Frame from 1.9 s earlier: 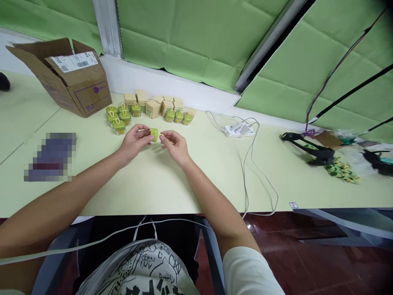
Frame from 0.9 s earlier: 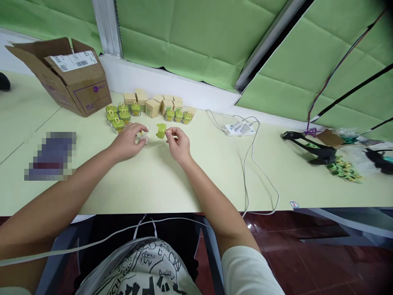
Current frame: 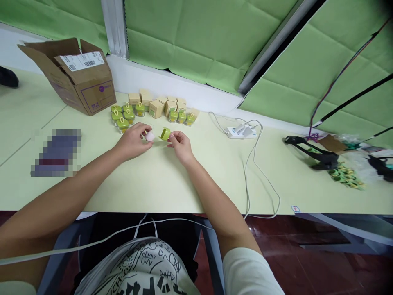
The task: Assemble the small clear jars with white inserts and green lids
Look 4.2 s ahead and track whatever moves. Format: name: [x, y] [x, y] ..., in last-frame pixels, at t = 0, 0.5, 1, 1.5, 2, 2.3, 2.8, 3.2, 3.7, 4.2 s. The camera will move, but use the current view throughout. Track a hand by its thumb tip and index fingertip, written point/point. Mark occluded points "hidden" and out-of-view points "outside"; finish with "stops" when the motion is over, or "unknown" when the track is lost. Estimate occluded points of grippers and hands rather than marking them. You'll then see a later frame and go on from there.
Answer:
white insert: [150, 136] [152, 135] [151, 133] [155, 134] [157, 136] stops
left hand: [153, 143]/[153, 133] [156, 141]/[153, 129] [154, 135]/[150, 128] [158, 139]/[152, 130] [160, 140]/[153, 131] [162, 142]/[155, 133] [162, 141]/[159, 133] [162, 141]/[161, 132] [162, 140]/[161, 131] [163, 140]/[161, 134]
right hand: [167, 133]/[170, 136] [166, 134]/[169, 136] [165, 135]/[168, 135] [166, 135]/[168, 135] [164, 135]/[168, 136] [165, 135]/[168, 134] [164, 136]/[163, 133] stops

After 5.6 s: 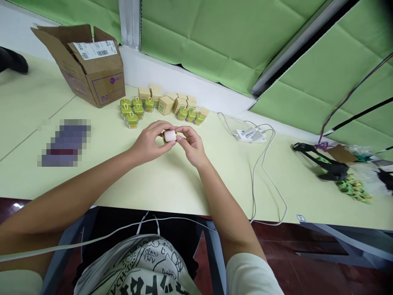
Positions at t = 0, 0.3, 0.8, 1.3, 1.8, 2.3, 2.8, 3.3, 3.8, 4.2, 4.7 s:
green lid: [168, 136] [168, 136] [170, 140] hidden hidden hidden [172, 137] [169, 131] [171, 134] [173, 134] [180, 132]
left hand: [174, 142]/[176, 132] [176, 144]/[178, 133] [174, 145]/[181, 137] [175, 148]/[183, 136] [176, 145]/[178, 138] [176, 145]/[178, 136] [173, 148]/[179, 130] [174, 142]/[171, 123] [176, 139]/[169, 128] [175, 143]/[169, 131] [161, 131]/[160, 120]
right hand: [177, 136]/[176, 132] [178, 138]/[179, 133] [175, 144]/[179, 138] [176, 144]/[179, 141] [174, 144]/[176, 143] [172, 144]/[176, 142] [175, 142]/[179, 135] [170, 142]/[171, 136] [178, 132]/[177, 135] [179, 131]/[179, 135] [185, 127]/[185, 132]

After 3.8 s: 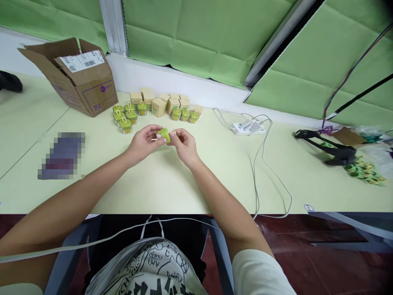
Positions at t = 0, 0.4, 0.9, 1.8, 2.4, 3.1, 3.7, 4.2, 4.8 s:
green lid: [164, 135] [166, 136] [173, 133] [170, 136] [170, 136] [172, 134] [165, 143] stops
white insert: [160, 138] [162, 139] hidden hidden [166, 139] [169, 138] hidden hidden hidden
small clear jar: hidden hidden [150, 129] [163, 144] [162, 147] [162, 145] [162, 147] stops
left hand: [168, 140]/[161, 130] [168, 144]/[162, 133] [154, 134]/[152, 123] [168, 150]/[166, 132] [167, 152]/[168, 142] [167, 147]/[170, 138] [165, 154]/[165, 133] stops
right hand: [169, 133]/[171, 136] [170, 132]/[172, 135] [177, 127]/[179, 132] [173, 130]/[173, 135] [174, 129]/[176, 134] [175, 128]/[177, 133] [167, 138]/[166, 141] [167, 139]/[165, 142] [166, 142]/[164, 143]

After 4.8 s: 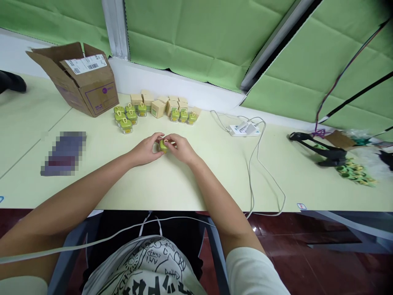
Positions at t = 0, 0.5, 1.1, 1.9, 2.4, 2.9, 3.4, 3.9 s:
green lid: [163, 144] [186, 129] [197, 125] [194, 124] [194, 122] [200, 121] stops
small clear jar: [161, 148] [186, 134] [196, 129] [194, 128] [193, 127] [200, 125] stops
left hand: [164, 153]/[164, 136] [162, 151]/[162, 135] [161, 152]/[164, 138] [161, 151]/[164, 140] [161, 152]/[164, 145] [161, 152]/[164, 147] [161, 151]/[164, 146] [134, 129]/[129, 112]
right hand: [165, 142]/[163, 143] [189, 126]/[187, 127] [202, 123]/[198, 123] [202, 118]/[202, 117] [190, 124]/[198, 123] [197, 126]/[201, 126] [201, 129]/[204, 123] [166, 141]/[163, 139]

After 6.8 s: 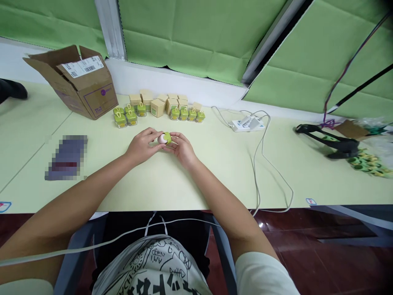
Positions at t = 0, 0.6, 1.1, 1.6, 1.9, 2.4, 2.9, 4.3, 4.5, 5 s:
right hand: [170, 136]/[171, 135] [162, 137]/[162, 135] [164, 137]/[160, 135] [164, 137]/[163, 134] [168, 135]/[169, 132] [172, 130]/[174, 133] [173, 129]/[175, 133] [168, 136]/[171, 137] stops

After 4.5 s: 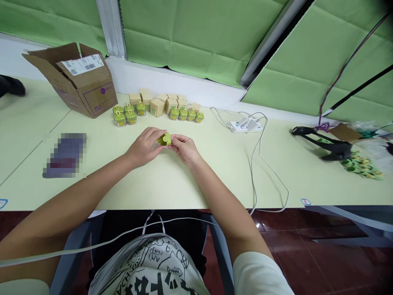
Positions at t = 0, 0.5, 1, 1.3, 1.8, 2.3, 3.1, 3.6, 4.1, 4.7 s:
green lid: [165, 139] [167, 138] [163, 140] [162, 139] [167, 140] [175, 137] [168, 142] stops
left hand: [165, 146]/[169, 133] [164, 142]/[166, 135] [161, 141]/[162, 141] [161, 142]/[161, 142] [161, 141]/[159, 141] [160, 147]/[158, 147] [143, 136]/[136, 141] [139, 135]/[135, 140] [138, 132]/[132, 138] [154, 153]/[153, 153]
right hand: [167, 136]/[169, 137] [168, 134]/[170, 136] [165, 136]/[169, 140] [165, 136]/[168, 140] [168, 135]/[172, 136] [173, 133]/[180, 134] [187, 135]/[187, 134] [188, 136]/[187, 135] [178, 137]/[178, 136] [167, 150]/[168, 132]

